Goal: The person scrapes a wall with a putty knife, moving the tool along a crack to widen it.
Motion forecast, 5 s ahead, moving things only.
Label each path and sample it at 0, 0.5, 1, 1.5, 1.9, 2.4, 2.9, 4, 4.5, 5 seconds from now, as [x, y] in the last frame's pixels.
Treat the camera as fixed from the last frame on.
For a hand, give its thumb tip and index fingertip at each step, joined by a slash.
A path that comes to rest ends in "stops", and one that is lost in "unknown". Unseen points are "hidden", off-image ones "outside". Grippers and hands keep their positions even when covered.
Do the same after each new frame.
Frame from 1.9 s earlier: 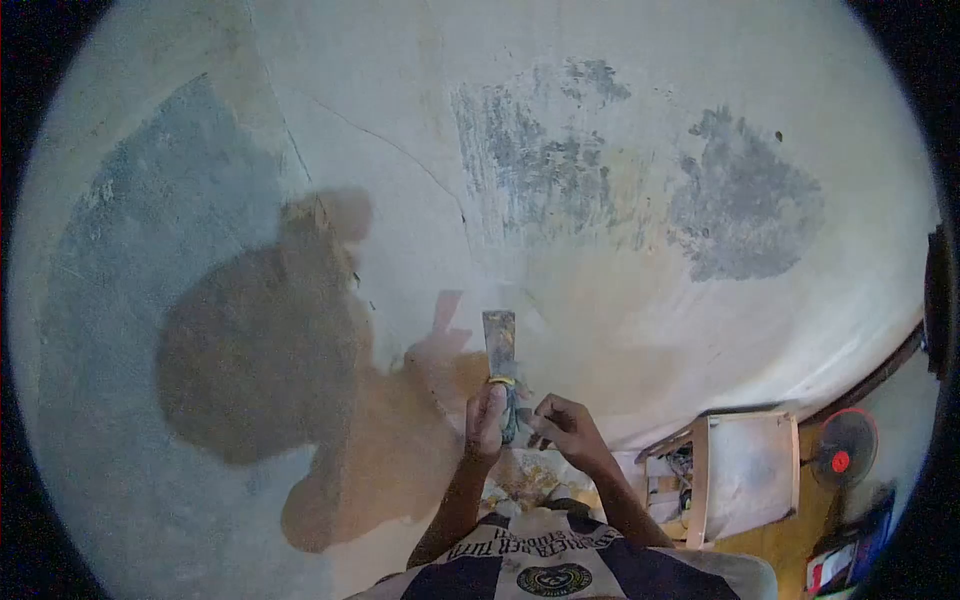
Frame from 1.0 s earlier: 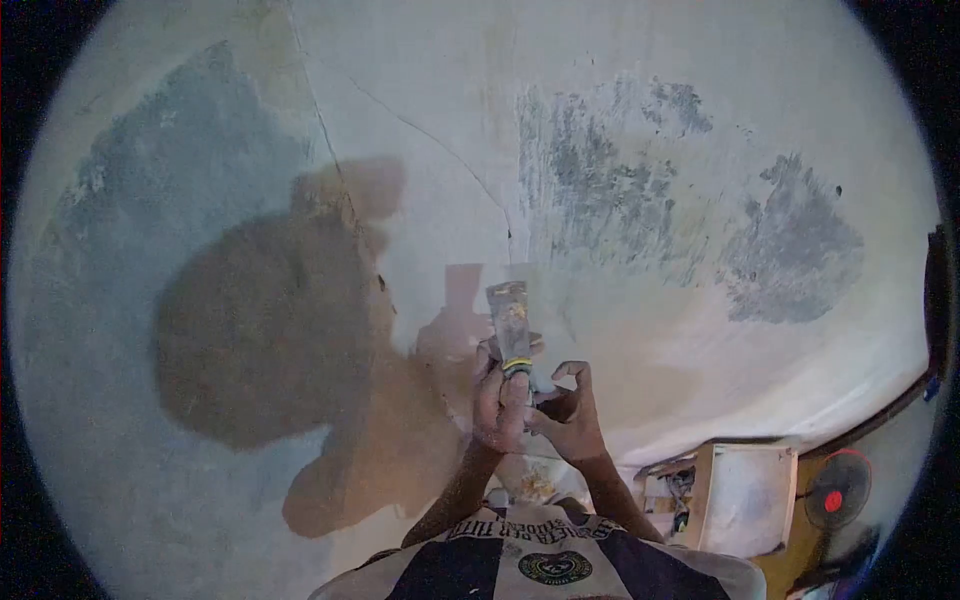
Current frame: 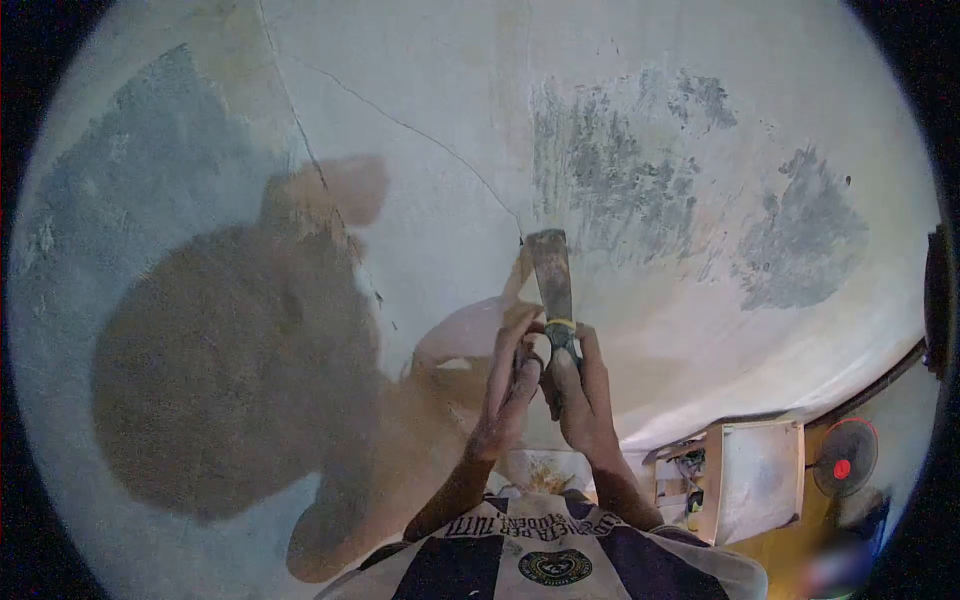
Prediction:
putty knife with green and yellow handle: [559, 316] [546, 313] [549, 331] [544, 336] [550, 332] [561, 307] [560, 327] [551, 323] stops
left hand: [531, 355]/[528, 317] [538, 318]/[565, 327] [544, 306]/[575, 330] [540, 299]/[567, 337] [541, 292]/[556, 312] [551, 276]/[567, 300] [555, 294]/[566, 305] [547, 264]/[558, 277] stops
right hand: [561, 352]/[555, 338] [551, 355]/[549, 328] [548, 374]/[563, 328] [550, 372]/[560, 332] [551, 362]/[564, 320] [560, 353]/[570, 313] [559, 363]/[570, 322] [549, 360]/[563, 320] [547, 367]/[560, 330] [549, 359]/[565, 320]

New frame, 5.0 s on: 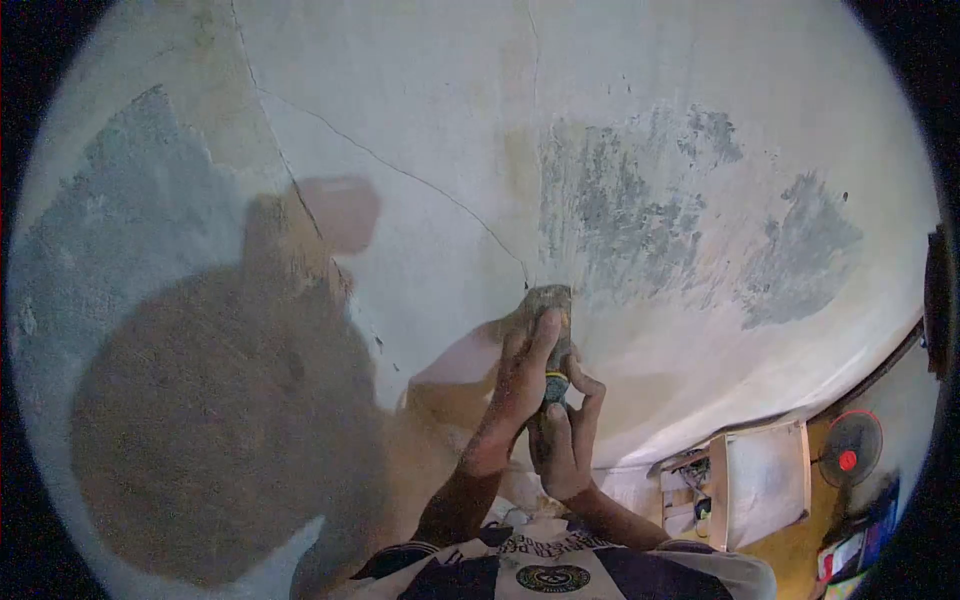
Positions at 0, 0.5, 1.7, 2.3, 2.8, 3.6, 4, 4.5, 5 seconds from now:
putty knife with green and yellow handle: [557, 369] [548, 370] [553, 363] [556, 357] [554, 349] [558, 335] [562, 348] [556, 333] [556, 346]
left hand: [554, 308]/[562, 322] [542, 316]/[556, 331] [544, 300]/[559, 316] [552, 296]/[562, 313] [551, 283]/[564, 302] [556, 269]/[568, 284] [557, 275]/[568, 294] [551, 256]/[564, 288] [554, 266]/[566, 299]
right hand: [560, 403]/[573, 361] [547, 410]/[558, 370] [558, 392]/[565, 356] [557, 396]/[573, 350] [556, 387]/[574, 343] [562, 377]/[577, 330] [568, 377]/[584, 329] [558, 379]/[576, 330] [556, 391]/[571, 338]

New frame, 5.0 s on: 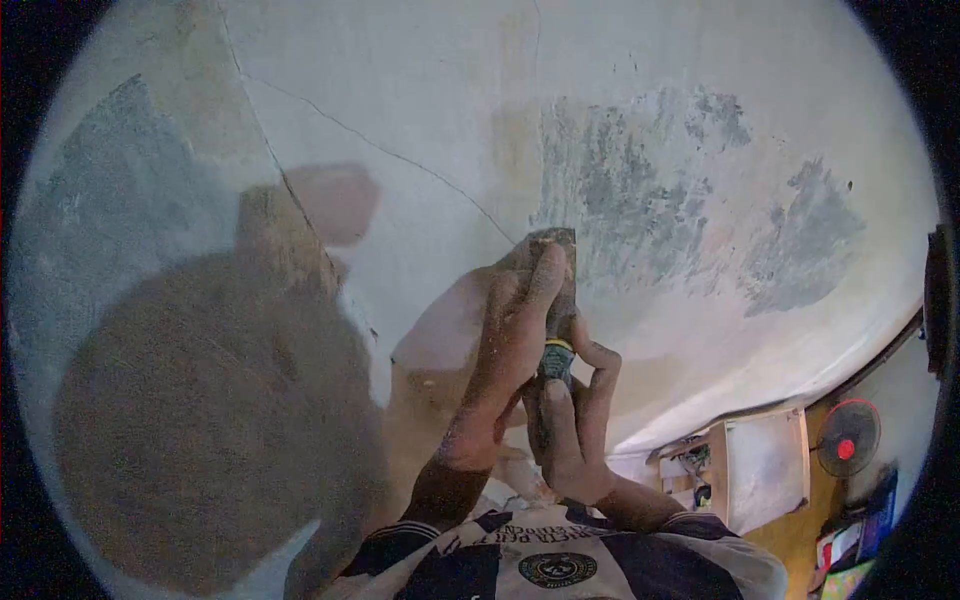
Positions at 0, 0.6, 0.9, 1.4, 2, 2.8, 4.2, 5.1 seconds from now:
putty knife with green and yellow handle: [559, 337] [567, 304] [565, 297] [574, 303] [568, 307] [570, 303] [578, 287] [567, 296]
left hand: [556, 253]/[569, 287] [558, 223]/[564, 265] [554, 208]/[564, 263] [554, 256]/[569, 295] [553, 259]/[569, 296] [563, 244]/[575, 263] [557, 205]/[571, 236] [563, 228]/[571, 260]
right hand: [560, 384]/[575, 329] [570, 356]/[581, 303] [571, 351]/[581, 297] [559, 379]/[601, 294] [532, 376]/[547, 404] [551, 388]/[546, 410] [575, 361]/[557, 384] [566, 369]/[549, 391]

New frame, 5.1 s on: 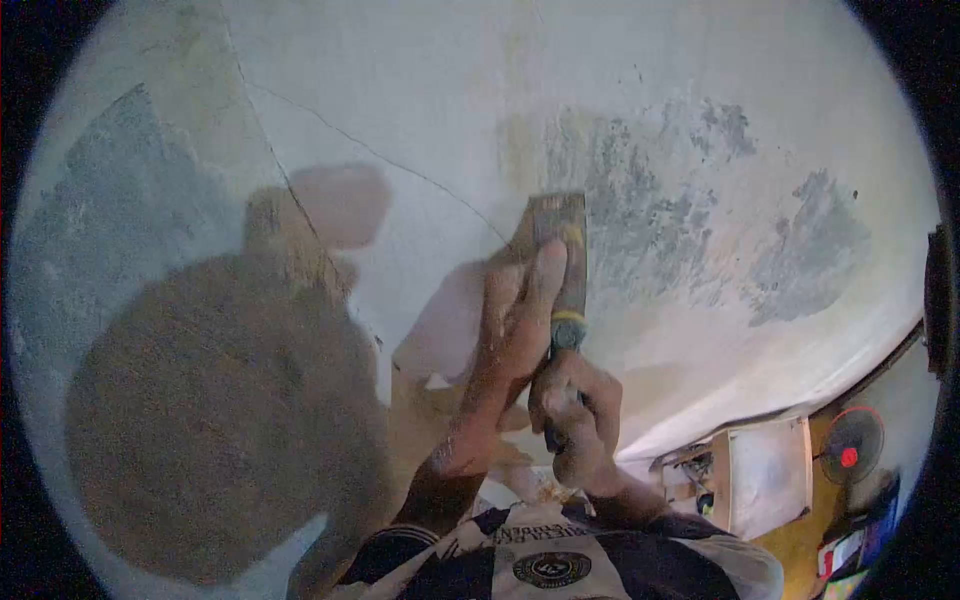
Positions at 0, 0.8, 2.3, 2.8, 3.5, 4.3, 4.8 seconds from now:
putty knife with green and yellow handle: [567, 309] [565, 308] [562, 327] [561, 336] [556, 316] [547, 340] [538, 351]
left hand: [563, 241]/[572, 272] [552, 240]/[550, 291] [553, 264]/[556, 286] [548, 271]/[542, 286] [538, 241]/[558, 282] [540, 276]/[542, 306] [533, 288]/[544, 315]
right hand: [563, 383]/[548, 403] [556, 386]/[544, 405] [544, 407]/[542, 425] [548, 410]/[545, 424] [545, 404]/[544, 416] [534, 412]/[530, 425] [518, 426]/[518, 433]

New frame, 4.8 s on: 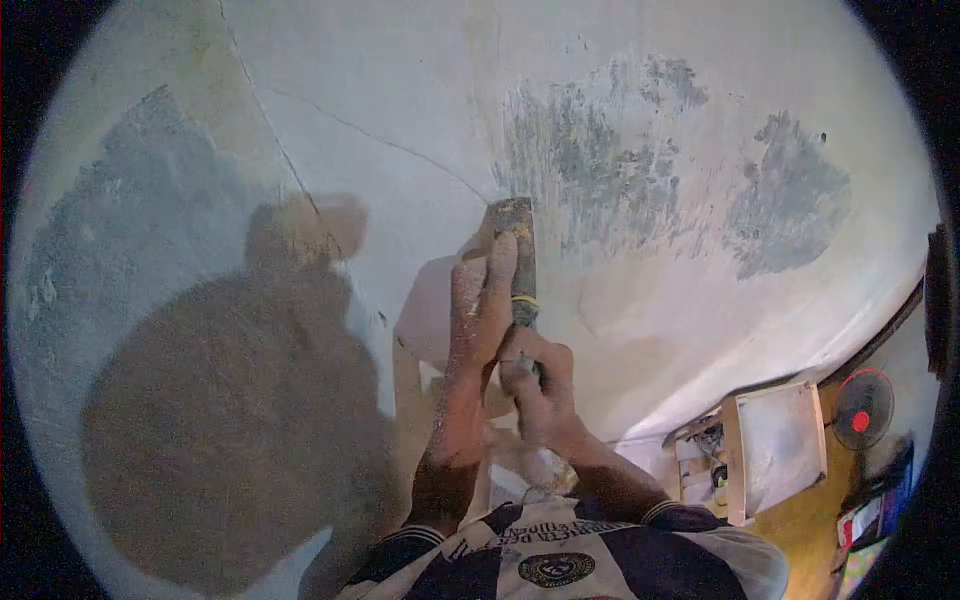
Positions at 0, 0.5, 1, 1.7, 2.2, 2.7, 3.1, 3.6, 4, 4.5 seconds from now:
putty knife with green and yellow handle: [525, 294] [525, 295] [533, 309] [541, 303] [541, 306] [537, 300] [538, 283] [543, 296] [531, 296] [534, 299]
left hand: [514, 236]/[528, 264] [514, 234]/[521, 269] [516, 255]/[525, 268] [526, 253]/[537, 270] [532, 249]/[532, 276] [523, 238]/[536, 246] [526, 231]/[536, 252] [527, 236]/[538, 261] [526, 232]/[530, 281] [521, 234]/[537, 277]
right hand: [512, 366]/[514, 377] [518, 367]/[518, 377] [523, 377]/[525, 387] [532, 371]/[534, 380] [533, 367]/[536, 379] [527, 368]/[532, 377] [530, 352]/[531, 361] [533, 357]/[536, 371] [520, 369]/[525, 379] [521, 366]/[524, 379]

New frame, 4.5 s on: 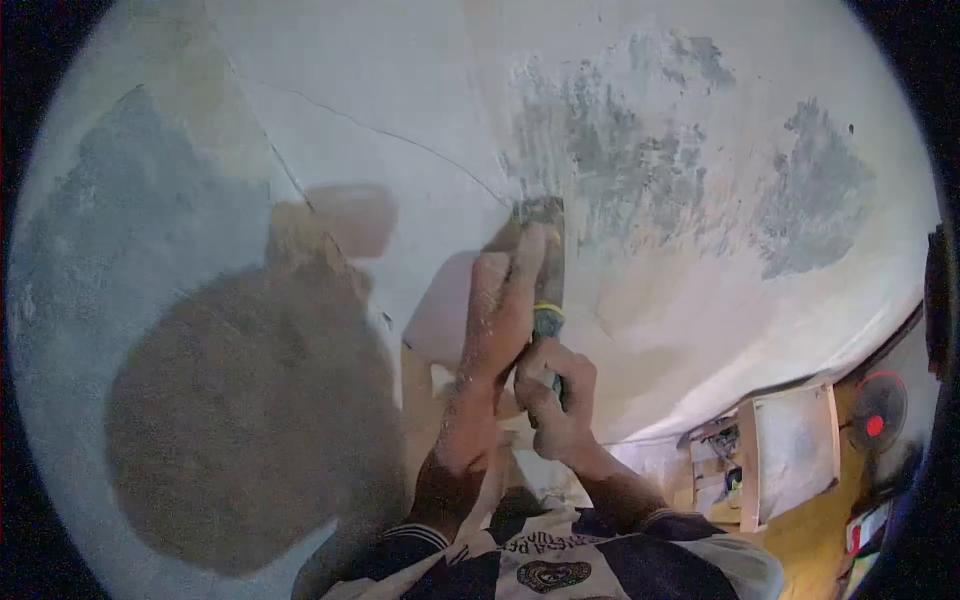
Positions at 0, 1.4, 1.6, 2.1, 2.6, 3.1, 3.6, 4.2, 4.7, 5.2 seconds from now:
putty knife with green and yellow handle: [547, 303] [539, 279] [540, 294] [532, 280] [539, 247] [555, 260] [547, 260] [543, 257] [546, 241] [544, 227]
left hand: [533, 231]/[551, 279] [521, 205]/[534, 245] [525, 217]/[533, 256] [524, 222]/[517, 242] [536, 192]/[516, 240] [524, 184]/[495, 230] [535, 198]/[559, 256] [544, 196]/[549, 232] [534, 189]/[554, 209] [524, 170]/[555, 211]
right hand: [532, 379]/[535, 391] [522, 363]/[530, 372] [526, 369]/[531, 376] [519, 367]/[524, 377] [522, 337]/[529, 353] [546, 355]/[544, 366] [538, 356]/[538, 366] [535, 347]/[532, 368] [537, 331]/[531, 353] [533, 321]/[524, 338]

